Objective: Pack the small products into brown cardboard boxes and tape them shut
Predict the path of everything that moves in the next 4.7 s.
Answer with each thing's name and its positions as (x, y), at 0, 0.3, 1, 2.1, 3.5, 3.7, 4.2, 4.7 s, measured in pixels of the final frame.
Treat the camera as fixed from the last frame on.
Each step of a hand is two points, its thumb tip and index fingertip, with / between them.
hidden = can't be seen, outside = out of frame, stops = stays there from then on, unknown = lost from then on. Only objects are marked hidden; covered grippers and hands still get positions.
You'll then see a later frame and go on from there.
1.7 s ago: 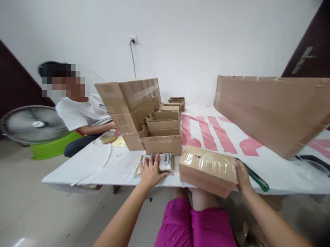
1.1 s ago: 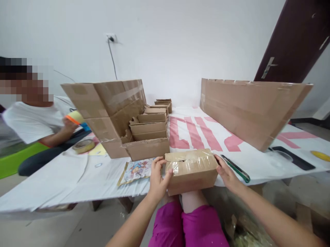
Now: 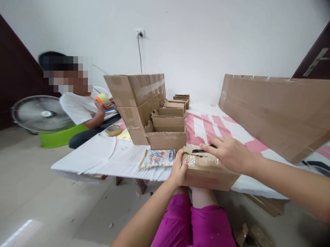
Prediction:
small brown cardboard box with notched flaps: (207, 170) (209, 170) (209, 168) (206, 165) (210, 165) (209, 165) (217, 166) (211, 149)
green utility knife: (206, 149) (224, 147) (248, 152) (265, 181) stops
yellow snack box: hidden hidden hidden (209, 163) (209, 163) (207, 162) (218, 147) (259, 146)
left hand: (187, 161)/(188, 150) (187, 161)/(188, 150) (186, 161)/(186, 148) (185, 162)/(185, 146) (191, 182)/(183, 145) (191, 182)/(181, 146) (200, 185)/(184, 148) (196, 159)/(190, 143)
right hand: (214, 151)/(202, 148) (209, 154)/(203, 153) (253, 157)/(245, 149) (230, 194)/(230, 188) (224, 156)/(222, 145) (216, 170)/(211, 158) (226, 151)/(226, 140) (272, 159)/(278, 146)

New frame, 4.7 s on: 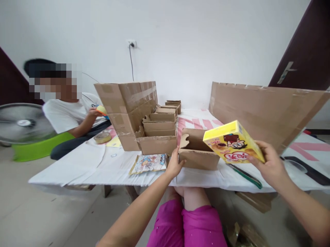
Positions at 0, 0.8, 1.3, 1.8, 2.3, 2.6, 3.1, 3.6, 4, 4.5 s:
yellow snack box: (233, 143) (226, 177) (199, 171) (198, 169) (215, 157) (204, 123) (224, 149) (201, 177) stops
left hand: (186, 161)/(180, 146) (205, 192)/(199, 165) (193, 178)/(189, 167) (191, 177)/(187, 168) (194, 170)/(189, 149) (199, 129)/(194, 121) (201, 164)/(193, 138) (194, 188)/(189, 169) (173, 176)/(172, 169) (147, 164)/(152, 157)
right hand: (246, 154)/(252, 143) (240, 185)/(242, 162) (205, 177)/(211, 166) (203, 177)/(209, 170) (218, 170)/(227, 154) (206, 130)/(212, 122) (221, 160)/(225, 147) (206, 183)/(208, 175) (206, 184)/(207, 176) (206, 183)/(208, 177)

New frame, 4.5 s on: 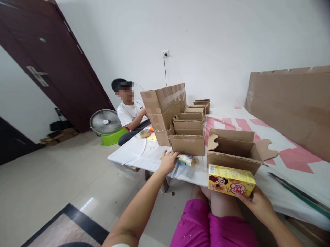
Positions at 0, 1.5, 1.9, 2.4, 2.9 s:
blue and white snack packet: (183, 159) (187, 148) (188, 143) (186, 140) (185, 144)
small open brown cardboard box: (187, 144) (188, 133) (189, 130) (188, 128) (186, 130)
left hand: (176, 159)/(181, 153) (190, 154)/(193, 138) (191, 149)/(194, 135) (188, 145)/(192, 133) (189, 146)/(193, 136)

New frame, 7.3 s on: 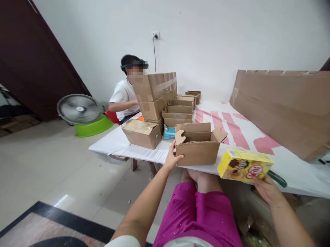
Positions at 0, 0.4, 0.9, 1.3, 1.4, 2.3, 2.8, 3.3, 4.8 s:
small brown cardboard box with notched flaps: (198, 145) (207, 143) (215, 133) (215, 133) (216, 131) (223, 157) (221, 159) (212, 151) (178, 135)
yellow snack box: (244, 167) (221, 162) (215, 152) (215, 133) (217, 139) hidden hidden hidden (213, 167)
left hand: (183, 155)/(176, 141) (190, 157)/(185, 142) (208, 154)/(204, 147) unknown
right hand: (251, 174)/(248, 166) (229, 168)/(230, 160) (225, 158)/(228, 152) (223, 140)/(225, 138) (226, 146)/(228, 141) unknown

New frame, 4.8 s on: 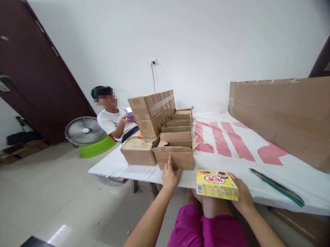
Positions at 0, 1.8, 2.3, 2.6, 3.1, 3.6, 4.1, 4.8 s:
small brown cardboard box with notched flaps: (175, 152) (177, 138) stops
yellow snack box: (217, 185) (213, 178) (175, 148) stops
small taped brown cardboard box: (139, 151) (139, 151) (139, 151) (139, 151) (140, 152) (145, 165) (198, 169) (216, 176)
left hand: (179, 169)/(170, 157) (198, 187)/(199, 163) (170, 155)/(164, 147) (170, 158)/(161, 150) (149, 153)/(139, 147) (144, 171)/(139, 160) (213, 189)/(200, 164) (196, 179)/(188, 164)
right hand: (228, 187)/(227, 174) (225, 183)/(226, 173) (223, 184)/(224, 178) (223, 184)/(224, 178) (223, 184)/(224, 178) (223, 184)/(224, 178) (234, 179)/(231, 169) (226, 191)/(235, 178)

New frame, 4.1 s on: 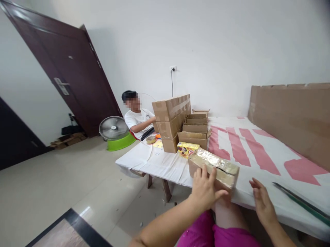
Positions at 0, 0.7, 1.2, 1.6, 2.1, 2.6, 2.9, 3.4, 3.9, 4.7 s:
green utility knife: (303, 203) (303, 203) (303, 203) (303, 203) (303, 203) (289, 193) (268, 151) (233, 155) (263, 158) (271, 159)
small taped brown cardboard box: (213, 172) (232, 181) (236, 182) (231, 179) (233, 176) (231, 175) (232, 176) stops
left hand: (228, 194)/(216, 167) (211, 181)/(203, 166) unknown
right hand: (253, 188)/(250, 178) (243, 199)/(254, 188) (252, 192)/(257, 187) (253, 193)/(260, 186) (262, 186)/(259, 177) (302, 199)/(300, 192) (274, 158)/(269, 148) (231, 154)/(224, 155) (258, 157)/(249, 158) (261, 161)/(253, 163)

